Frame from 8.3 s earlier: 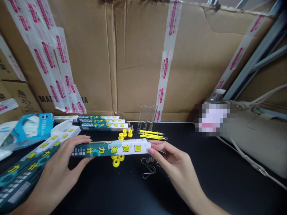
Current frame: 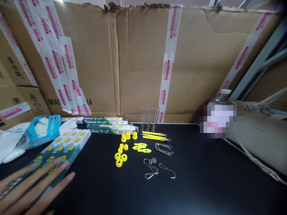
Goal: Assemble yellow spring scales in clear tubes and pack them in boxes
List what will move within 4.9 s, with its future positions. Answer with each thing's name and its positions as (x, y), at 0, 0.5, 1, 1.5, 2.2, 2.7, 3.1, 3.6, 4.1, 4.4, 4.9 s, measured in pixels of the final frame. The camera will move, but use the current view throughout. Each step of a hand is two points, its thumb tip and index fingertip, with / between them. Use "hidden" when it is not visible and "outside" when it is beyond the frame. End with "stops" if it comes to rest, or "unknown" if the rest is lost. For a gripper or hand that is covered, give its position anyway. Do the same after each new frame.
yellow rod with metal spring: (154, 139) (154, 139) (154, 139) (154, 138) (141, 155) (146, 157) (145, 161) (143, 167) (143, 167) (143, 164) (143, 169)
yellow plastic ring cap: (119, 163) (119, 163) (119, 163) (119, 163) (119, 163) (119, 163) (118, 163) (119, 164) (120, 160) (122, 159) (122, 170)

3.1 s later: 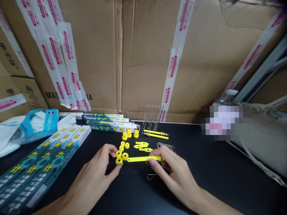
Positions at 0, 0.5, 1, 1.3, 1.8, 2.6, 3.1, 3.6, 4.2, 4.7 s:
yellow rod with metal spring: (144, 159) (142, 165) (142, 165) (143, 162) (143, 167) (140, 171) (142, 168) (138, 174) (137, 176) (137, 171)
yellow plastic ring cap: (119, 161) (119, 162) (121, 158) (122, 157) (122, 169) (122, 169) (126, 166) (131, 174) (130, 175) (129, 170)
left hand: (116, 160)/(115, 154) (115, 167)/(121, 163) (115, 161)/(115, 162) (117, 164)/(120, 155) (119, 168)/(124, 166) (121, 169)/(128, 163) (125, 169)/(128, 160) (131, 180)/(133, 172) (132, 182)/(132, 173) (131, 175)/(132, 169)
right hand: (151, 159)/(150, 161) (149, 166)/(147, 167) (148, 167)/(147, 169) (148, 163)/(148, 166) (149, 168)/(147, 171) (147, 174)/(145, 176) (148, 170)/(146, 172) (144, 180)/(140, 173) (148, 176)/(145, 182) (148, 177)/(141, 170)

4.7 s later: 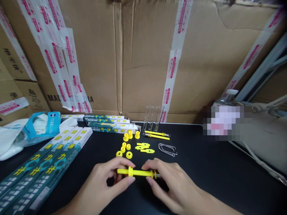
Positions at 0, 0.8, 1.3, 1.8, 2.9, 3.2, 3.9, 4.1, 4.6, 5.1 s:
yellow rod with metal spring: (139, 173) (135, 172) (134, 177) (124, 158) (125, 159) (125, 161) stops
yellow plastic ring cap: (130, 172) (130, 172) (131, 178) (122, 160) (124, 161) (125, 162) stops
metal wire hook: (153, 177) (153, 177) (153, 177) (153, 177) (153, 178) (155, 178) (156, 176) (155, 177) (151, 179) (151, 170)
left hand: (133, 177)/(133, 171) (133, 179)/(132, 172) (134, 185)/(139, 175) (126, 158)/(128, 162) (129, 163)/(131, 160) (131, 166)/(131, 159) (131, 167)/(132, 160) (132, 167)/(132, 160) (132, 168)/(132, 163) (132, 165)/(132, 162)
right hand: (150, 179)/(143, 171) (149, 176)/(143, 172) (145, 183)/(143, 167) (163, 169)/(157, 169) (164, 179)/(159, 178) (165, 181)/(159, 179) (164, 181)/(159, 176) (158, 182)/(153, 177) (154, 182)/(154, 181) (156, 170)/(156, 176)

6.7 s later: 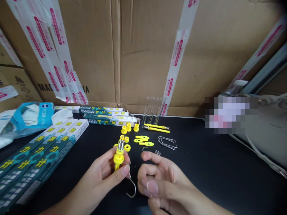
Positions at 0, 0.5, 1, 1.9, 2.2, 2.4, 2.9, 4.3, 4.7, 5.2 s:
yellow rod with metal spring: (118, 159) (119, 159) (120, 160) (120, 160) (120, 160) (120, 160) (120, 160) (121, 159) (120, 160) (118, 166)
metal wire hook: (132, 186) (133, 186) (133, 186) (133, 186) (133, 187) (133, 187) (133, 186) (133, 185) (135, 174) (143, 176)
left hand: (131, 164)/(129, 163) (131, 166)/(129, 163) (132, 166)/(129, 164) (132, 166)/(129, 164) (132, 165)/(130, 163) (132, 166)/(130, 164) (132, 164)/(129, 163) (132, 165)/(132, 163) (127, 158)/(133, 162) (126, 160)/(133, 159)
right hand: (146, 190)/(141, 159) (146, 193)/(140, 159) (150, 197)/(141, 160) (156, 204)/(142, 162) (156, 203)/(142, 160) (156, 204)/(141, 160) (177, 212)/(146, 172) (140, 179)/(135, 182) (132, 180)/(131, 168) (132, 186)/(138, 183)

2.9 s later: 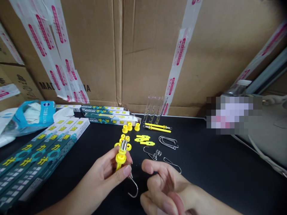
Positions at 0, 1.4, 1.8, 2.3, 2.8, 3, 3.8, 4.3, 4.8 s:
yellow rod with metal spring: (121, 159) (122, 159) (121, 159) (120, 165) (122, 163) (123, 163) (121, 161) (121, 161) (121, 166)
yellow plastic ring cap: (121, 159) (122, 158) (122, 156) (121, 157) (117, 154) (118, 155) (115, 152) (115, 153) (115, 164)
metal wire hook: (134, 186) (134, 184) (136, 173) (144, 175) (146, 175) (146, 175) (144, 177) (145, 176) (152, 169)
left hand: (133, 163)/(130, 162) (133, 164)/(133, 162) (128, 158)/(134, 161) (127, 160)/(134, 159) (130, 159)/(130, 154) (131, 162)/(130, 156) (131, 159)/(125, 158) (130, 159)/(126, 158) (135, 171)/(129, 168)
right hand: (180, 213)/(147, 172) (141, 179)/(136, 181) (133, 180)/(132, 167) (133, 186)/(139, 182) (130, 185)/(134, 176) (130, 186)/(133, 174) (133, 186)/(138, 177) (134, 183)/(136, 175) (139, 171)/(151, 171)

